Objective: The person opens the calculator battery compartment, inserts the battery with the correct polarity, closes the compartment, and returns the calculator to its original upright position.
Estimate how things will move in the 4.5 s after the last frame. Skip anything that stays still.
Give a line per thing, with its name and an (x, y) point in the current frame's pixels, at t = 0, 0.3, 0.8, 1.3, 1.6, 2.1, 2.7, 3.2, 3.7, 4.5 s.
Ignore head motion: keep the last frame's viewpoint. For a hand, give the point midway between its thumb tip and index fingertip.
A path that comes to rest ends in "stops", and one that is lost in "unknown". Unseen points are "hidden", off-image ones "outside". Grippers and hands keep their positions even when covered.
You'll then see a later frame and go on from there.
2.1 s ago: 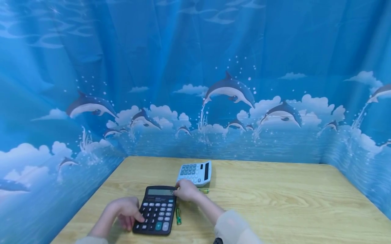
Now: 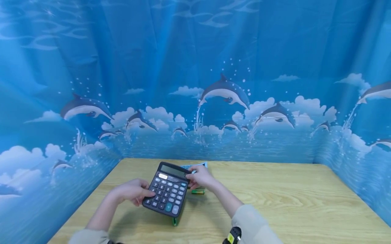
black calculator: (168, 189) (175, 185) (187, 182) (199, 180) (205, 177) (214, 174) (225, 175) (235, 181) (238, 189) (237, 195)
black battery cover: hidden hidden hidden hidden hidden hidden hidden hidden (242, 187) (242, 196)
left hand: (152, 196) (159, 192) (170, 188) (181, 186) (187, 180) (197, 178) (209, 181) (218, 191) (219, 196) (220, 205)
right hand: (185, 176) (193, 171) (205, 169) (218, 168) (225, 167) (237, 165) (247, 164) (253, 172) (255, 180) (251, 185)

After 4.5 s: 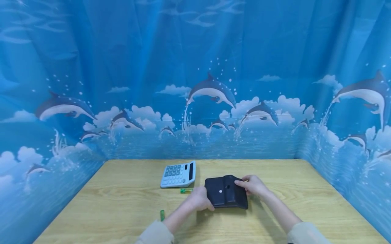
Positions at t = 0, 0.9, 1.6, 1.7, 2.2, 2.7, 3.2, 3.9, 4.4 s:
black battery cover: (230, 192) (229, 198) stops
left hand: (209, 203) (209, 209) (210, 210) (211, 210) (210, 207) (209, 210) stops
right hand: (239, 182) (236, 188) (236, 190) (236, 190) (237, 191) (232, 194) (232, 194) (232, 193) (234, 192)

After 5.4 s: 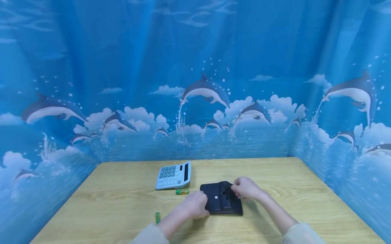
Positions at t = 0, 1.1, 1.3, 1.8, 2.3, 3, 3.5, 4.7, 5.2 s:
green battery: (158, 218) (158, 218) (158, 218) (158, 218) (158, 218) (158, 218) (158, 218) (159, 221) (166, 217)
black battery cover: (229, 192) (253, 187) (256, 184) hidden hidden (262, 190) stops
left hand: (206, 211) (205, 211) (205, 211) (206, 211) (206, 211) (202, 208) (184, 203) (154, 219) (160, 217)
right hand: (234, 191) (253, 187) (258, 187) (260, 187) (237, 197) (235, 206) stops

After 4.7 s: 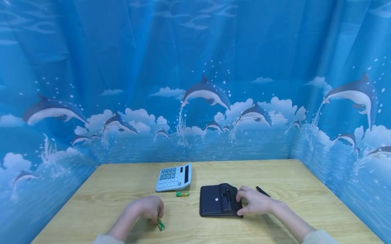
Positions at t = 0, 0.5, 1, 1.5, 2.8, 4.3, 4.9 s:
green battery: (159, 223) (167, 219) (182, 202) (192, 189) (224, 188) (229, 194) (229, 195)
left hand: (154, 221) (161, 219) (178, 202) (193, 188) (224, 183) (227, 190) (229, 191)

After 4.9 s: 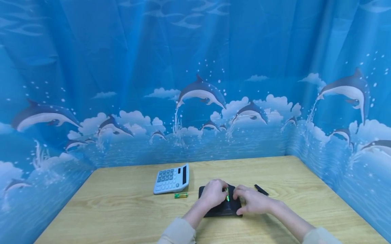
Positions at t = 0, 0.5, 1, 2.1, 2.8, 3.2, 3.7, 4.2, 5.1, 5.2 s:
left hand: (227, 190) (227, 191) (227, 192) (227, 193) (226, 193) (226, 194) (226, 195) (225, 194) (216, 205) (215, 207)

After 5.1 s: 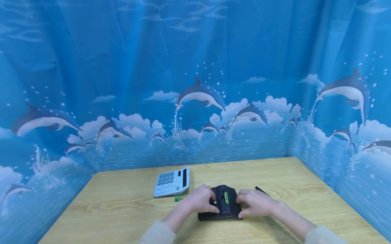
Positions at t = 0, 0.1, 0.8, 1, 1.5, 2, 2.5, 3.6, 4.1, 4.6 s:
left hand: (217, 207) (215, 210) (211, 216) stops
right hand: (237, 211) (238, 211) (244, 196) (248, 192) (254, 189) (258, 193) (262, 192) (256, 198) stops

